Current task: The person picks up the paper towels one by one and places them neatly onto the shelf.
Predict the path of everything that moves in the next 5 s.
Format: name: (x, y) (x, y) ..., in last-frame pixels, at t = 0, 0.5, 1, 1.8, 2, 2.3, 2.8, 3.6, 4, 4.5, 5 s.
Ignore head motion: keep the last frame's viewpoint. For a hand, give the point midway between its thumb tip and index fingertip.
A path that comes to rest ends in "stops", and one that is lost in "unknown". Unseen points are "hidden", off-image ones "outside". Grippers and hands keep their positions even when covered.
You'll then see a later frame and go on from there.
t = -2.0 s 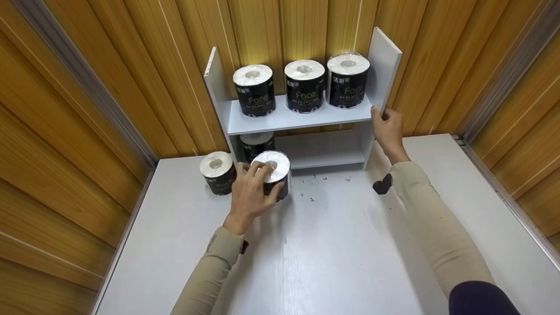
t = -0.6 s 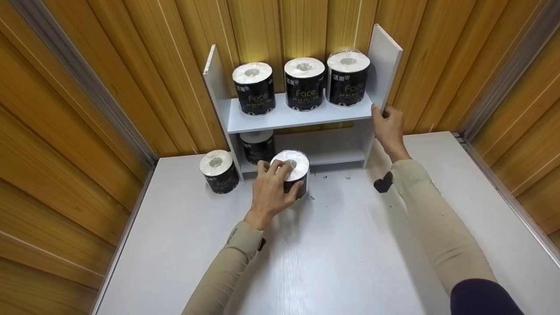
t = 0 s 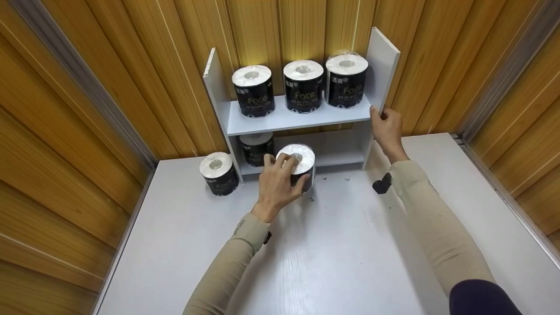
paper roll in black wrapper: (296, 169) (297, 164) (298, 160) (298, 154) (298, 151) (298, 150) stops
left hand: (307, 170) (309, 166) (311, 161) (310, 155) (311, 152) (310, 149) (310, 146) (312, 153) (313, 159) stops

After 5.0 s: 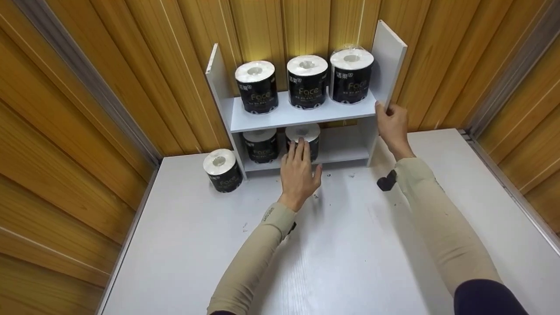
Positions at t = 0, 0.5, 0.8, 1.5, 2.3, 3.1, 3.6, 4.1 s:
left hand: (318, 154) (319, 150) (319, 149) (312, 154) (290, 161) (266, 166) (250, 165) (239, 165)

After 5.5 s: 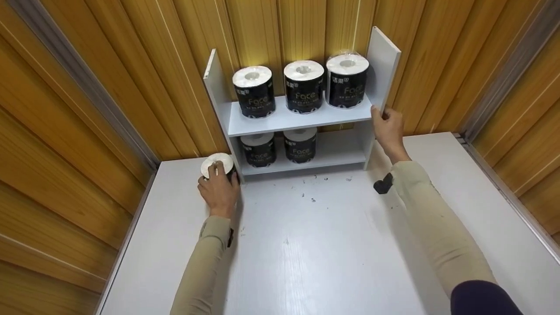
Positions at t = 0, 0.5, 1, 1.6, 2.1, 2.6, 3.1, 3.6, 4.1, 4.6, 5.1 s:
paper roll in black wrapper: (220, 174) (220, 174) (220, 175) (220, 177) (219, 180) (219, 182) (225, 182) (231, 184) (240, 183) (250, 183) (260, 182)
left hand: (231, 170) (231, 171) (231, 172) (231, 175) (230, 177) (229, 180) (237, 181) (242, 183) (251, 183) (260, 183) (271, 185)

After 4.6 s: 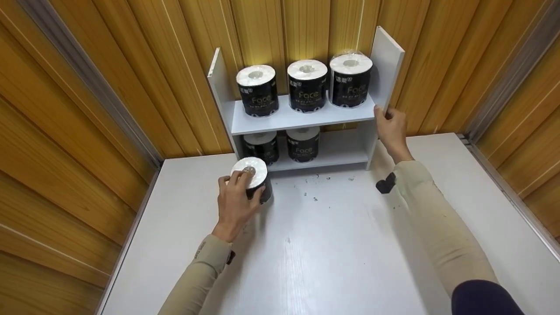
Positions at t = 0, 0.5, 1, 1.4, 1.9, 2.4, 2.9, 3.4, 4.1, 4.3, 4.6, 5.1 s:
paper roll in black wrapper: (252, 181) (262, 180) (272, 178) (278, 178) (287, 178) (295, 178) (302, 178) (312, 176) (326, 175) (329, 173) (334, 171) (338, 168)
left hand: (263, 182) (273, 183) (283, 182) (289, 182) (299, 182) (306, 183) (314, 183) (323, 181) (338, 181) (341, 179) (345, 176) (350, 173)

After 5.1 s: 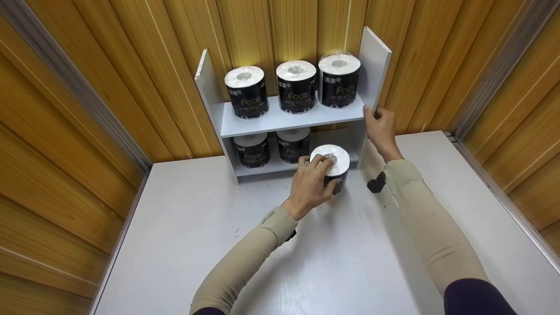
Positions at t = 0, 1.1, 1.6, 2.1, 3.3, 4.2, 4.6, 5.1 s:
paper roll in black wrapper: (329, 169) (333, 159) (334, 156) (333, 151) (332, 145) stops
left hand: (341, 173) (345, 163) (347, 158) (347, 153) (346, 147) (351, 159) stops

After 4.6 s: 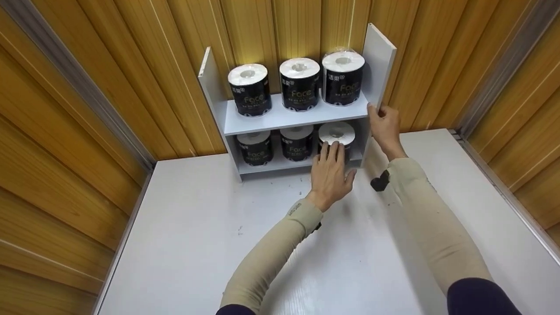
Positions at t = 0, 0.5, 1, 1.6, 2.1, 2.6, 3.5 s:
left hand: (353, 158) (354, 156) (354, 152) (355, 147) (356, 147) (352, 148) (329, 151)

